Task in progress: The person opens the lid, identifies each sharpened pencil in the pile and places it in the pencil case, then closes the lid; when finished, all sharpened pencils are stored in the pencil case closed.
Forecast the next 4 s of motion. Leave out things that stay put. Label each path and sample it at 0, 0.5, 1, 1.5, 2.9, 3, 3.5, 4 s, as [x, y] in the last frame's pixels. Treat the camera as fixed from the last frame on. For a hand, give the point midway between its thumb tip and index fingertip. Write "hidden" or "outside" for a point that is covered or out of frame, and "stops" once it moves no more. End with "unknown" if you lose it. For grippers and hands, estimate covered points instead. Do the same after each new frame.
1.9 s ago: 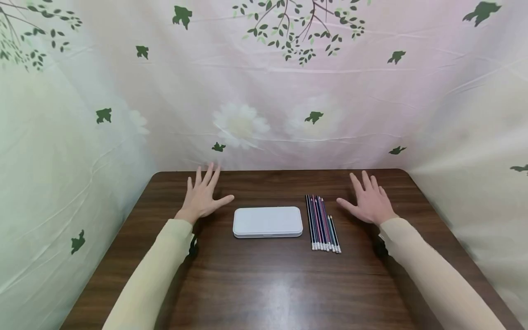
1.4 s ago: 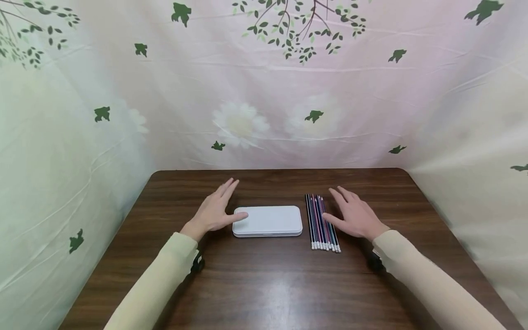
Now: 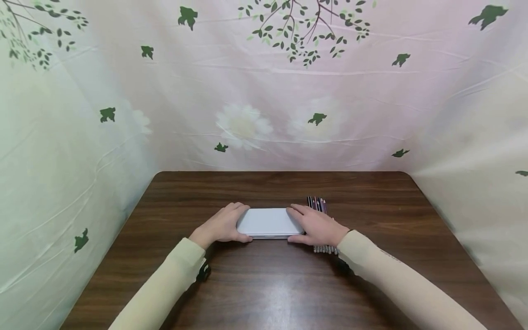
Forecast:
white pencil case lid: [269, 221] [270, 221] [270, 221] [270, 220] [269, 209] [269, 205] [268, 196] [268, 194]
left hand: [254, 224] [254, 225] [254, 225] [254, 226] [248, 223] [248, 223] [246, 219] [245, 219]
right hand: [291, 226] [291, 226] [292, 227] [291, 225] [299, 209] [300, 205] [301, 191] [301, 191]

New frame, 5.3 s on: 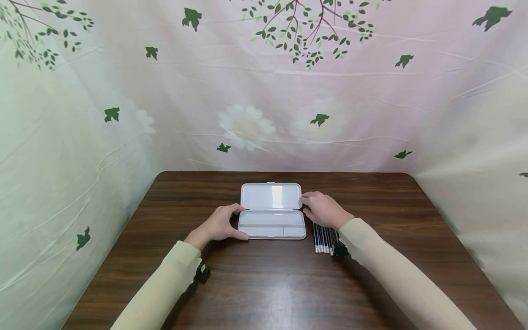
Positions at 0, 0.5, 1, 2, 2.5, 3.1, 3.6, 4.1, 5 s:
short black pencil: hidden [342, 242] [340, 237] [354, 235] [351, 226] [321, 223] [286, 226] [263, 231] [262, 233]
right hand: [307, 208] [328, 212] [344, 232] [358, 235] [352, 225] [318, 224] [285, 229] [264, 231] [299, 225]

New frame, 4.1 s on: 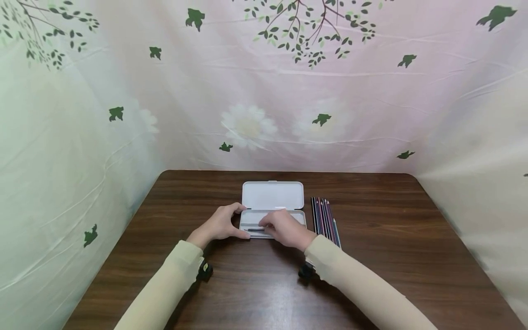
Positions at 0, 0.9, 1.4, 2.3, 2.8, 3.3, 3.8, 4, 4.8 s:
short green pencil: [337, 235] [337, 235] [337, 235] [341, 237] [347, 236] [352, 238] [338, 225] [326, 223] [277, 226]
right hand: [266, 230] [300, 224] [328, 223] [344, 229] [348, 229] [352, 232] [338, 225] [327, 223] [278, 229]

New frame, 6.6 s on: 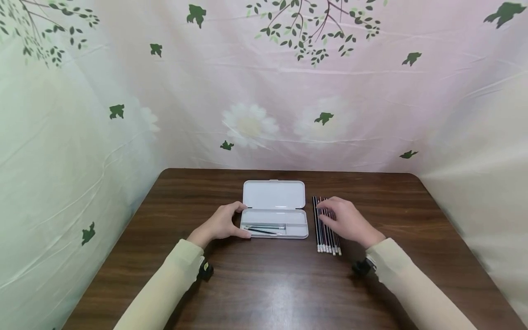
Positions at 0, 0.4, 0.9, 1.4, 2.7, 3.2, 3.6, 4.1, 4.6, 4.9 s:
long purple pencil: [337, 240] [337, 240] [336, 227] [338, 227] [353, 226] [346, 221] [331, 218] [312, 216] [288, 216] [276, 218]
right hand: [323, 214] [337, 221] [340, 224] [341, 223] [357, 226] [349, 223] [337, 221] [316, 219] [292, 219] [283, 220]

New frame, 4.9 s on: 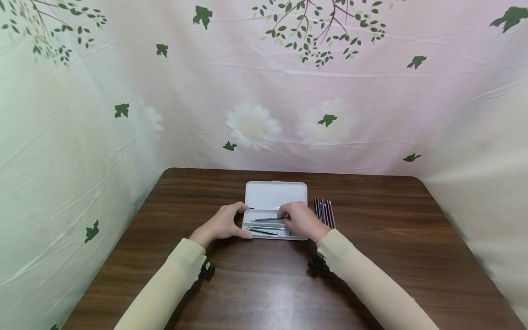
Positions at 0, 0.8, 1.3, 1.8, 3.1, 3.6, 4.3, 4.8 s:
long red pencil: [332, 216] [332, 216] [332, 216] [332, 216] [344, 229] [348, 229] [353, 227] [340, 221]
right hand: [285, 221] [290, 222] [310, 222] [331, 226] [346, 227] [350, 228] [352, 225] [345, 224]

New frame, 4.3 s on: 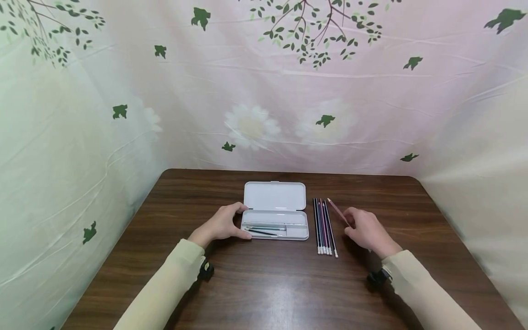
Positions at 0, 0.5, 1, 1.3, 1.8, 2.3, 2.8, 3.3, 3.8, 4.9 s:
long red pencil: [351, 226] [338, 221] [321, 219] [308, 218] [290, 215] [277, 218] [274, 221] stops
long dark striped pencil: [331, 228] [331, 228] [331, 228] [331, 228] [331, 228] [331, 228] [331, 228] [331, 228] [331, 228] [343, 230]
right hand: [350, 225] [343, 224] [326, 223] [314, 220] [295, 218] [282, 220] [287, 216] [313, 221] [331, 226] [333, 226]

